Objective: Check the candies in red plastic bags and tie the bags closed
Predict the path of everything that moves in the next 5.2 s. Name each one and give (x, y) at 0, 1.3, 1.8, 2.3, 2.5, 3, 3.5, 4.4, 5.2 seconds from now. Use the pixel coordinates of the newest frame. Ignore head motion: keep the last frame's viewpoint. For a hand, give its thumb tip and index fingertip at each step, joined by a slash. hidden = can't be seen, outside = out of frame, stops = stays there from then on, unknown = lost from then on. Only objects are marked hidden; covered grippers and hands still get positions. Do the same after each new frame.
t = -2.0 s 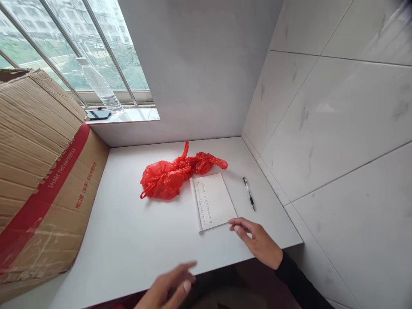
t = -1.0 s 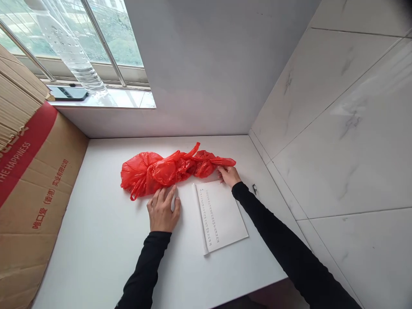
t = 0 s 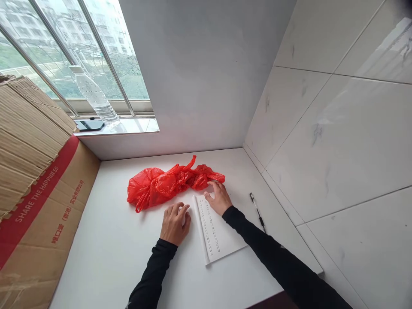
small red plastic candy bag: (203, 177) (203, 177) (205, 176) (212, 278) (213, 293) (212, 289) (214, 283) stops
white notepad: (220, 229) (241, 209) stops
black pen: (257, 211) (258, 201) (258, 212) stops
left hand: (189, 212)/(188, 206) (216, 227)/(224, 208) (204, 194)/(202, 184) (192, 282)/(190, 260) (198, 283)/(195, 262) (200, 300)/(208, 281) (185, 297)/(189, 291) (174, 283)/(174, 274) (194, 281)/(179, 262)
right hand: (205, 194)/(207, 184) (261, 211)/(259, 203) (262, 231)/(255, 220) (243, 248)/(235, 241) outside/(229, 307) (228, 281)/(224, 276) (246, 272)/(245, 273) (250, 257)/(247, 259) (242, 268)/(244, 273)

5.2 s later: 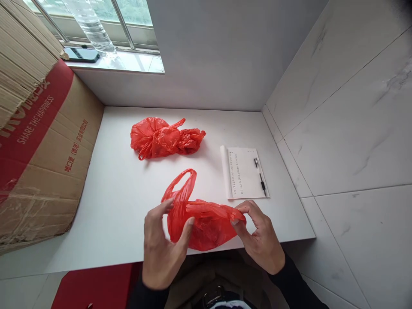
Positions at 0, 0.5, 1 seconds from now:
small red plastic candy bag: (205, 224) (206, 221) (193, 231)
left hand: (186, 221)/(172, 205) (165, 235)/(166, 228) (165, 238)/(161, 244)
right hand: (235, 218)/(235, 223) (250, 237)/(258, 219) (223, 246)/(205, 236)

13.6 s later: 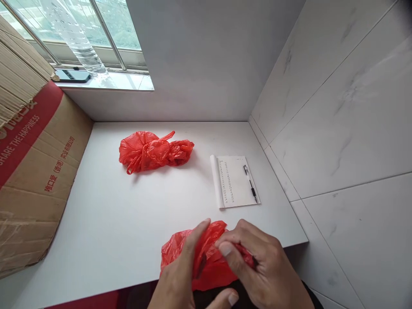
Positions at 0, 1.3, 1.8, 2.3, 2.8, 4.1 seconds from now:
small red plastic candy bag: (196, 256) (193, 258) (198, 264) (202, 255) (198, 251) (194, 240)
right hand: (223, 247)/(218, 256) (209, 244)/(193, 245) (205, 253)/(197, 258) (224, 225)/(221, 233) (222, 219)/(214, 217) (203, 238)/(198, 216)

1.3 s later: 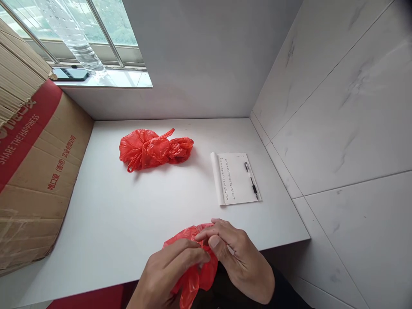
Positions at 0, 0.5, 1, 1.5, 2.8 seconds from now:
small red plastic candy bag: (193, 256) (198, 261) (203, 252) (199, 249) (195, 237)
left hand: (208, 271)/(213, 271) (200, 272)/(212, 256) (177, 257)/(192, 238) (174, 256)/(177, 233) (193, 239)/(197, 217)
right hand: (207, 243)/(191, 244) (203, 252)/(196, 256) (222, 224)/(220, 231) (221, 218)/(214, 215) (203, 236)/(198, 214)

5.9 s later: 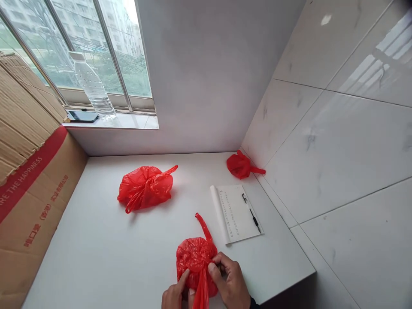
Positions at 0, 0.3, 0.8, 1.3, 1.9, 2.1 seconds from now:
small crumpled red plastic bag: (196, 264) (196, 257) (201, 257) (211, 277) (217, 293) (219, 293)
right hand: (210, 264)/(212, 276) (205, 269)/(208, 275) (210, 267)/(211, 274) (231, 268)/(230, 279) (233, 284)/(233, 285) (242, 282)/(240, 280)

